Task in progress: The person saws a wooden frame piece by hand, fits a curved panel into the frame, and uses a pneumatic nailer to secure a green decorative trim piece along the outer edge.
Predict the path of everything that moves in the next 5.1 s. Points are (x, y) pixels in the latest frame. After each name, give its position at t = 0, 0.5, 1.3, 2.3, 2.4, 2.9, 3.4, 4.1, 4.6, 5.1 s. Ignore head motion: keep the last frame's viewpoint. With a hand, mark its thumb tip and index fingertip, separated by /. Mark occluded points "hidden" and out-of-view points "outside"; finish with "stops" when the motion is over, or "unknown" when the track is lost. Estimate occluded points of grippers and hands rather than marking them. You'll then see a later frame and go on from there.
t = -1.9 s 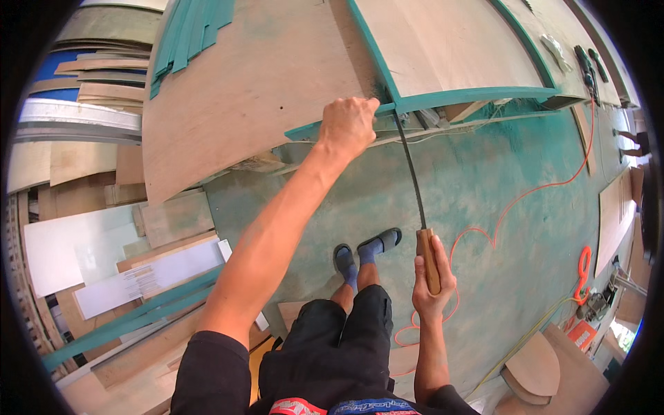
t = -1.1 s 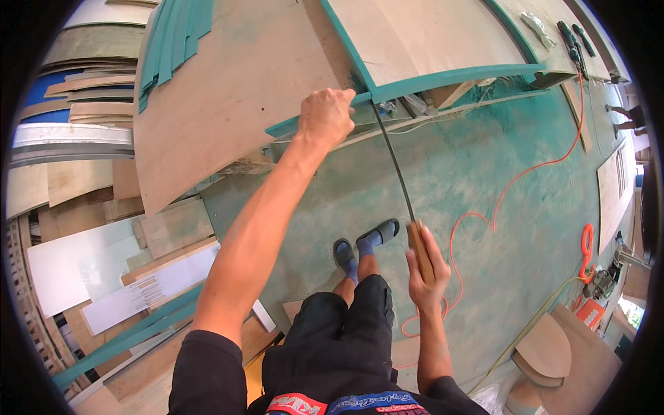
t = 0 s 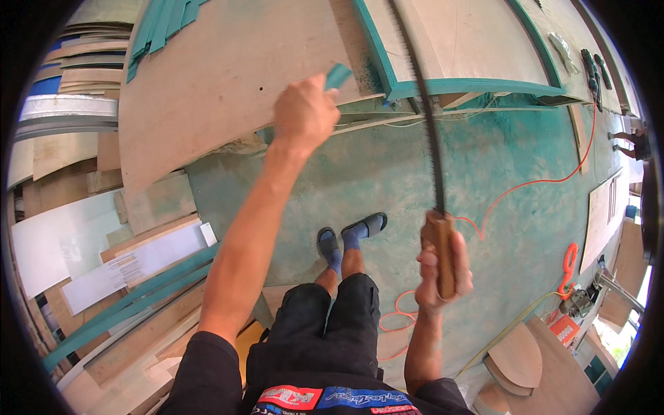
hand saw with wooden handle: (435, 156) (497, 174) (543, 173) (560, 195) (566, 193) (587, 236) (481, 266) (409, 143) (414, 159) (417, 168)
arched plywood panel with green rim: (462, 31) (462, 31) outside outside outside (446, 9) (432, 4) (417, 6) (415, 6) (421, 11)
short green trim offcut: (330, 81) (242, 92) stops
left hand: (334, 93)/(320, 96) (352, 88)/(332, 58) (381, 97)/(370, 111) (421, 78)/(419, 92) (410, 78)/(406, 91) (419, 124)/(410, 126) (339, 61)/(334, 67) (399, 51)/(364, 17) stops
right hand: (427, 251)/(454, 229) (487, 266)/(499, 240) (532, 276)/(545, 245) (562, 347)/(571, 294) (563, 342)/(573, 292) (560, 358)/(572, 314) (522, 388)/(543, 328) (470, 178)/(484, 155) (459, 220)/(480, 193) (444, 217)/(462, 194)

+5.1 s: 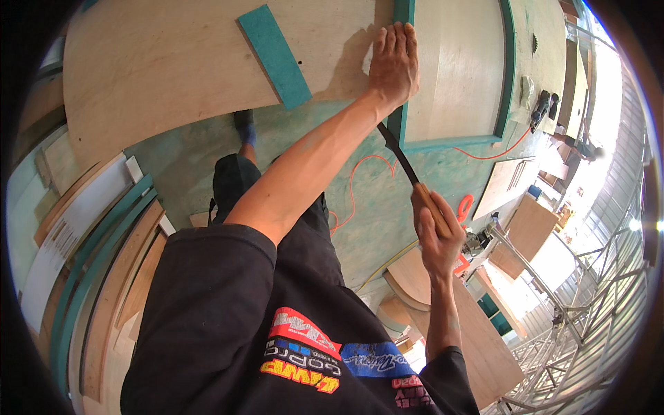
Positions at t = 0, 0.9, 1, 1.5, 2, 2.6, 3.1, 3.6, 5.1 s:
hand saw with wooden handle: (409, 171) (407, 172) (411, 179) (398, 168) (405, 179) (400, 169) (402, 176) (403, 175) (395, 162)
right hand: (423, 210)/(431, 195) (421, 214)/(428, 200) (428, 227)/(432, 212) (406, 205)/(413, 191) (415, 223)/(423, 208) (410, 208)/(420, 193) (412, 218)/(418, 203) (415, 215)/(422, 199) (402, 194)/(410, 180)

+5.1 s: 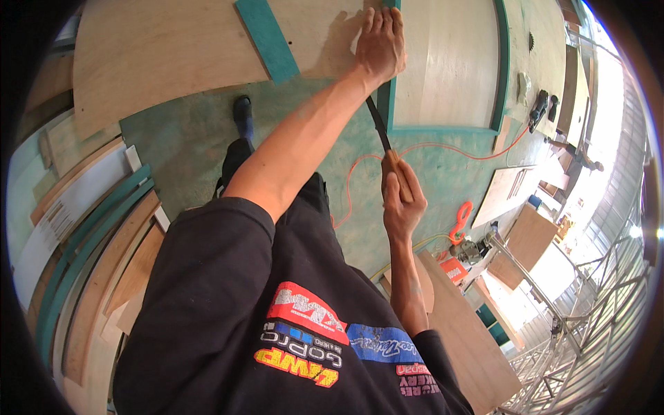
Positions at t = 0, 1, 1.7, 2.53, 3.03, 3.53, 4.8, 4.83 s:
hand saw with wooden handle: (386, 143) (386, 143) (385, 143) (387, 146) (377, 188) (353, 227) (321, 236) (320, 236)
arched plywood panel with green rim: (448, 47) (449, 44) (448, 41) (449, 42) (461, 46) (474, 52) (454, 44) (454, 45)
left hand: (402, 46)/(395, 10) (401, 43)/(394, 7) (399, 41)/(391, 8) (400, 39)/(395, 5) (393, 47)/(395, 17) (377, 115)/(358, 95) (355, 81)/(362, 85) (355, 82)/(362, 85)
right hand: (393, 176)/(402, 163) (393, 176)/(400, 164) (393, 178)/(401, 166) (395, 182)/(401, 170) (380, 212)/(383, 199) (350, 233)/(354, 229) (318, 236)/(319, 235) (317, 237)/(318, 235)

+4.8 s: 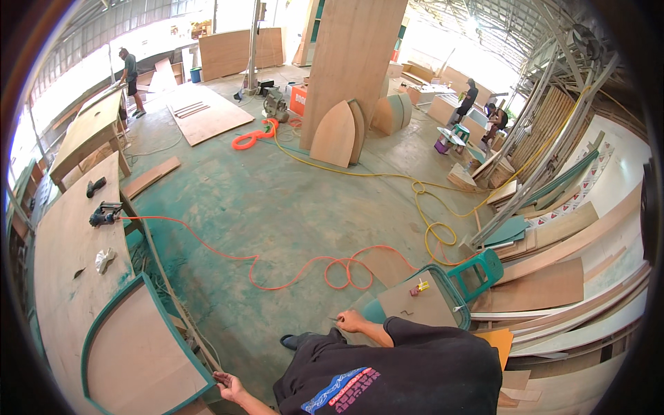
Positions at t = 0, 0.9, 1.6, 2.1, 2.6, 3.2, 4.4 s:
hand saw with wooden handle: (336, 319) (333, 304) (182, 331) (196, 399) (201, 390) (208, 385) (212, 382)
arched plywood panel with green rim: (137, 355) (138, 359) (144, 370) stops
left hand: (214, 383)/(212, 375) (222, 382)/(218, 376) (231, 389)/(231, 385) outside (173, 388)/(181, 390) stops
right hand: (337, 323)/(337, 318) (335, 307)/(338, 307) (184, 308)/(188, 296) (184, 397)/(177, 383) (193, 388)/(187, 378) (207, 381)/(201, 373) (216, 372)/(211, 367)

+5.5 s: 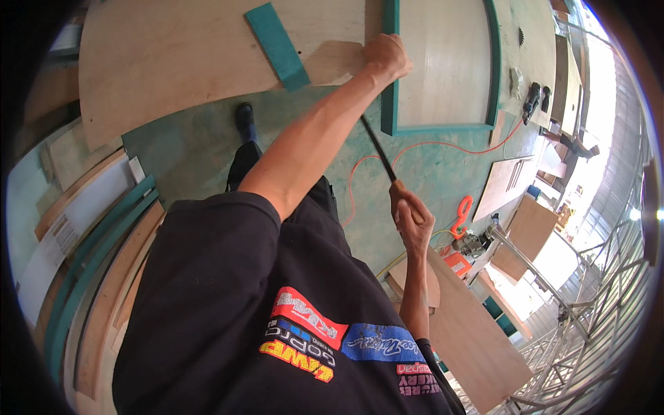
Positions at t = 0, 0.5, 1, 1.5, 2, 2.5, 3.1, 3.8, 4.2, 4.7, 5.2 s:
hand saw with wooden handle: (387, 166) (380, 205) (376, 228) (407, 204) (466, 128) (509, 62) (513, 71) stops
arched plywood panel with green rim: (444, 50) (441, 52) (443, 46) (453, 48) (433, 32) (450, 37) (445, 32) (456, 42) (450, 40) (442, 20) (457, 23)
left hand: (403, 59)/(388, 56) (365, 108)/(368, 112) (347, 98)/(350, 97) (351, 106)/(347, 103) (337, 121)/(330, 104) (393, 110)/(374, 104) (396, 108)/(381, 105) (394, 121)/(383, 144) (347, 72)/(330, 98) (347, 98)/(336, 115) (376, 31)/(353, 38)
right hand: (400, 202)/(399, 194) (351, 255)/(353, 251) (385, 238)/(384, 235) (419, 213)/(420, 212) (543, 163)/(542, 157) (513, 92)/(511, 89) (489, 107)/(482, 103) (475, 115)/(467, 118) (472, 101)/(463, 109) (463, 113)/(455, 119) (460, 114)/(461, 115)

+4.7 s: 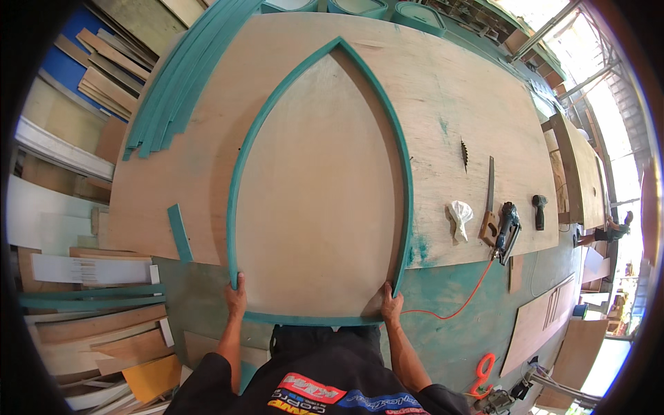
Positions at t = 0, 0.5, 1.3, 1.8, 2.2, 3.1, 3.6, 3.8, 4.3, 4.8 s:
arched plywood panel with green rim: (320, 189) (326, 186) (334, 203) (455, 256) (508, 354) (475, 373) (516, 385) (523, 391) (495, 388) (516, 384)
left hand: (241, 274)/(243, 286) (229, 223)/(227, 228) (248, 186)/(242, 205) (368, 259)/(352, 251) (493, 357)/(492, 348) (480, 359)/(491, 359) (514, 373)/(528, 374) (521, 379)/(532, 386) (513, 411)/(518, 414) (531, 408)/(539, 410)
right hand: (387, 283)/(386, 290) (387, 284)/(396, 285) (399, 277)/(405, 271) (436, 335)/(427, 332) (465, 375)/(464, 376) (357, 382)/(349, 380) (451, 399)/(445, 387) (467, 388)/(463, 372) (476, 390)/(475, 377) (498, 390)/(496, 382)

